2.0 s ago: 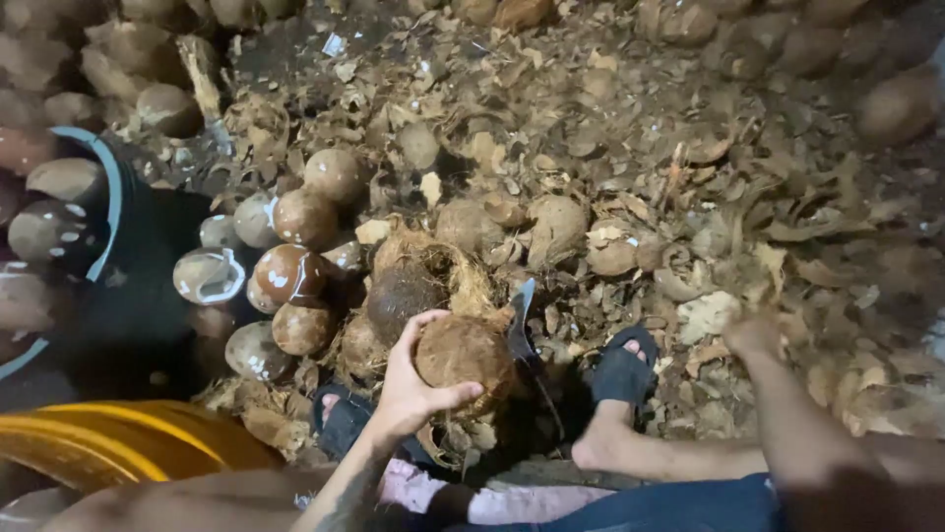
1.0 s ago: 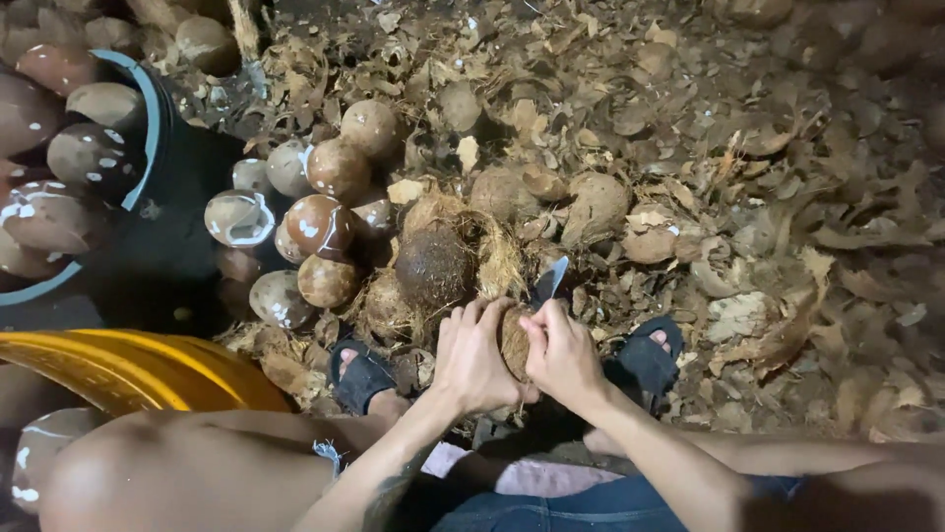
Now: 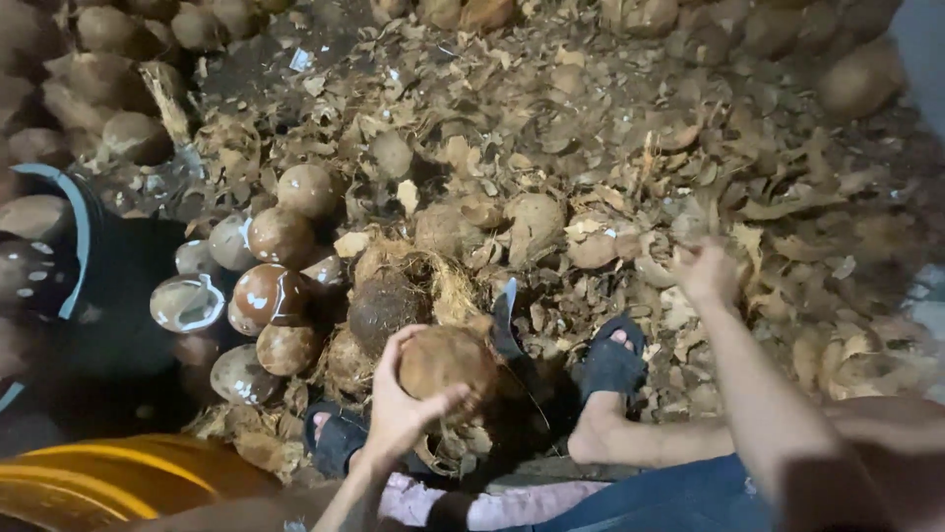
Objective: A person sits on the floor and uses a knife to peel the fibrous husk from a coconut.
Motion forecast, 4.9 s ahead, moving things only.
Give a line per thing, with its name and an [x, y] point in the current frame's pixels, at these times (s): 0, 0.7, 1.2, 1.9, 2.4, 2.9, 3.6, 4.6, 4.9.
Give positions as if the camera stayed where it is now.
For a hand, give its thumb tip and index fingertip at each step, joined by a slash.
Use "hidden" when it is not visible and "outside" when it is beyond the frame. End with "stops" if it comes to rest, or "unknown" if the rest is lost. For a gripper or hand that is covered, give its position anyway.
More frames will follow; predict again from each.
brown fibrous coconut: [447, 371] [446, 365] [468, 381] [378, 317] [344, 325] [347, 328] [355, 332] stops
curved-blade knife: [508, 337] [508, 337] [508, 337] [508, 337] [488, 346] [464, 351] [164, 394] [16, 304] [309, 355]
left hand: [467, 395]/[429, 332] [446, 324]/[436, 333] [459, 346]/[449, 336] [377, 319]/[355, 285] [315, 318]/[319, 309] [335, 315]/[324, 300] [339, 311]/[329, 317] [343, 322]/[328, 318] [345, 323]/[326, 318]
right hand: [679, 265]/[687, 247] [442, 378]/[443, 352] [531, 285]/[532, 287] [664, 303]/[711, 256] [529, 386]/[536, 341] [519, 369]/[535, 358] [460, 473]/[476, 459] [446, 453]/[443, 328] [471, 413]/[474, 415]

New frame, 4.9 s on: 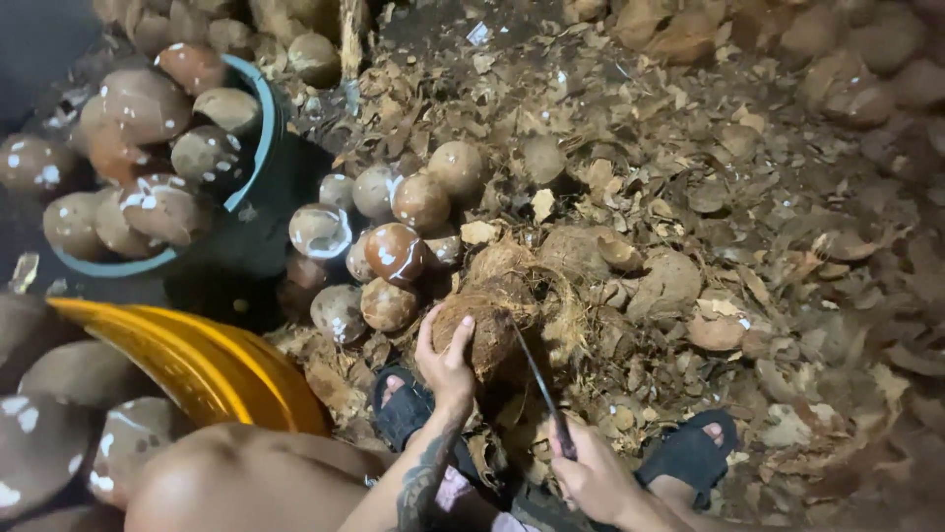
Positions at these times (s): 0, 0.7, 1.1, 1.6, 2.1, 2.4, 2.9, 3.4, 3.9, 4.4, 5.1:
curved-blade knife: [548, 399] [622, 417] [576, 403] [583, 397] [574, 409] [552, 410] [547, 390] [575, 423] outside outside [565, 450]
right hand: [555, 455]/[560, 460] [557, 488]/[565, 413] [552, 469]/[560, 476] [555, 465]/[565, 459] [551, 471]/[559, 465] [549, 455]/[552, 475] [575, 427]/[577, 432] [558, 484]/[555, 486] [561, 489]/[559, 494] [565, 496]/[559, 501] [554, 446]/[547, 447]

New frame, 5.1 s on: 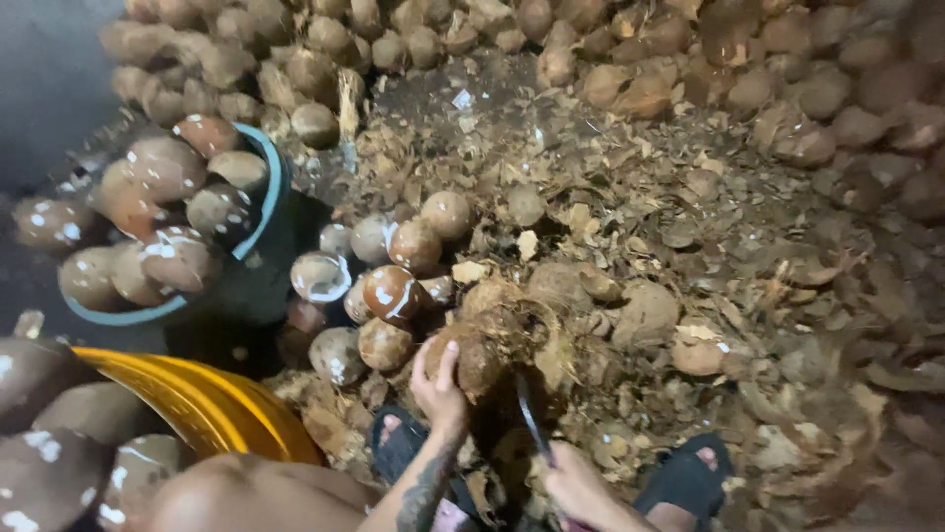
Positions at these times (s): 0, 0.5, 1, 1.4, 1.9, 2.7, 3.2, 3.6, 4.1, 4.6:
curved-blade knife: [533, 424] [567, 402] [634, 441] [592, 403] [596, 411] [531, 404] [541, 395] [565, 390] [523, 408] [563, 395]
left hand: [448, 345]/[438, 337] [434, 327]/[432, 328] [446, 334]/[436, 324] [457, 338]/[445, 324] [462, 339]/[446, 324] [465, 342]/[446, 325] [449, 329]/[452, 329] [449, 317]/[451, 334] [468, 330]/[450, 326] [476, 337]/[459, 318]
right hand: [547, 468]/[541, 469] [555, 462]/[563, 460] [565, 487]/[571, 517] [551, 489]/[560, 484] [574, 454]/[557, 492] [542, 448]/[542, 454] [543, 455]/[547, 455] [553, 447]/[552, 436] [531, 473]/[537, 479] [544, 457]/[554, 460]

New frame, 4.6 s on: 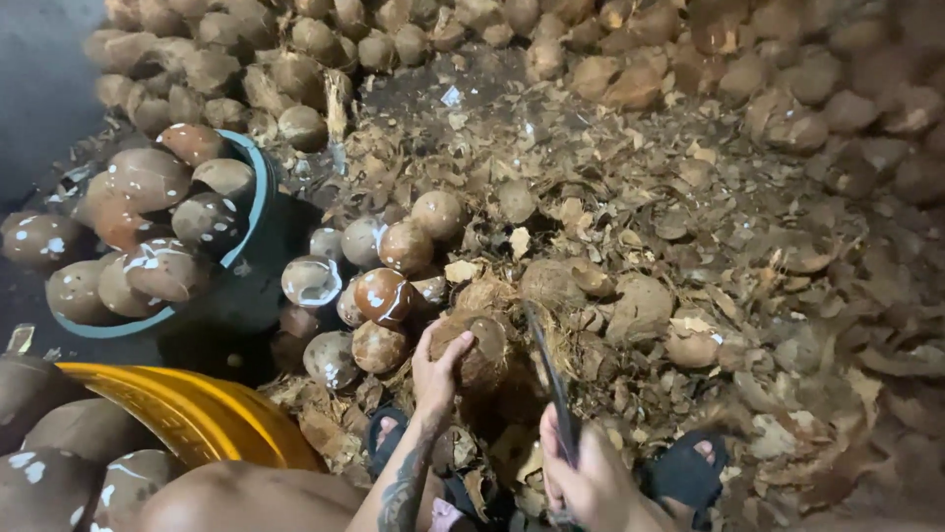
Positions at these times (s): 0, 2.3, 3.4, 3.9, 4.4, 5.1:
curved-blade knife: [557, 393] [573, 421] [619, 399] [558, 407] [531, 409] [697, 479]
right hand: [539, 456]/[549, 459] [567, 457]/[562, 461] [565, 500]/[604, 368] [555, 454]/[557, 457] [541, 462]/[549, 459] [656, 503]/[631, 519]

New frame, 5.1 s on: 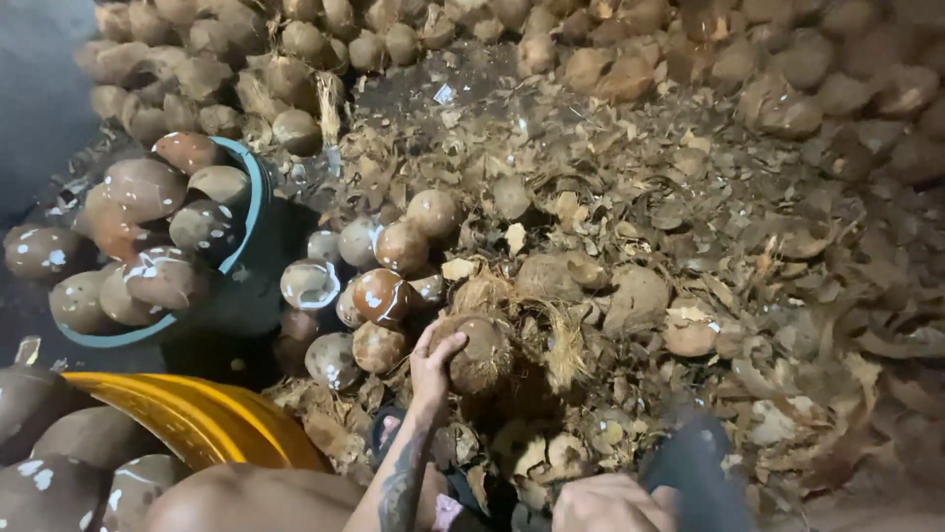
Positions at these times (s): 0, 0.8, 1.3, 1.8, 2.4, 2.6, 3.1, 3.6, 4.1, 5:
brown fibrous coconut: [472, 353] [470, 358] [447, 360] [463, 354] stops
curved-blade knife: [694, 465] [508, 403] [558, 391] [610, 429] [550, 392] [517, 392] [654, 438] [542, 392] [537, 398] [558, 396]
left hand: [462, 339]/[456, 320] [459, 332]/[458, 322] [435, 334]/[434, 325] [439, 324]/[443, 329] [442, 322]/[435, 326] [441, 323]/[434, 329] [448, 321]/[442, 331] [443, 325]/[446, 326] [439, 320]/[451, 322] [474, 339]/[447, 315]
right hand: [654, 489]/[630, 507] [533, 450]/[538, 437] [547, 435]/[549, 437] [590, 477]/[564, 514] [540, 458]/[552, 432] [557, 448]/[545, 428] [522, 441]/[560, 357] [543, 448]/[548, 456] [538, 438]/[552, 458] [551, 445]/[552, 441]

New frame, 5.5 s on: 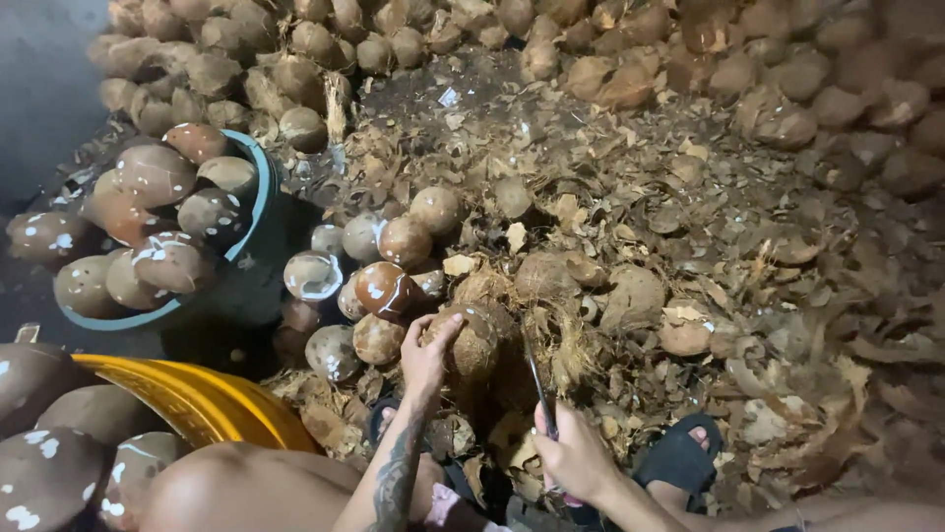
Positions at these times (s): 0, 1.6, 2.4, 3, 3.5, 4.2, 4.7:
curved-blade knife: [540, 392] [632, 471] [530, 403] [705, 486] [531, 385] [533, 377] [530, 396]
left hand: [457, 317]/[442, 317] [455, 317]/[453, 317] [433, 332]/[436, 325] [437, 318]/[446, 318] stops
right hand: [538, 438]/[542, 441] [547, 455]/[544, 457] [535, 438]/[542, 450] [551, 473]/[550, 474] [532, 450]/[539, 447] [543, 429]/[541, 436] [529, 448]/[531, 445]

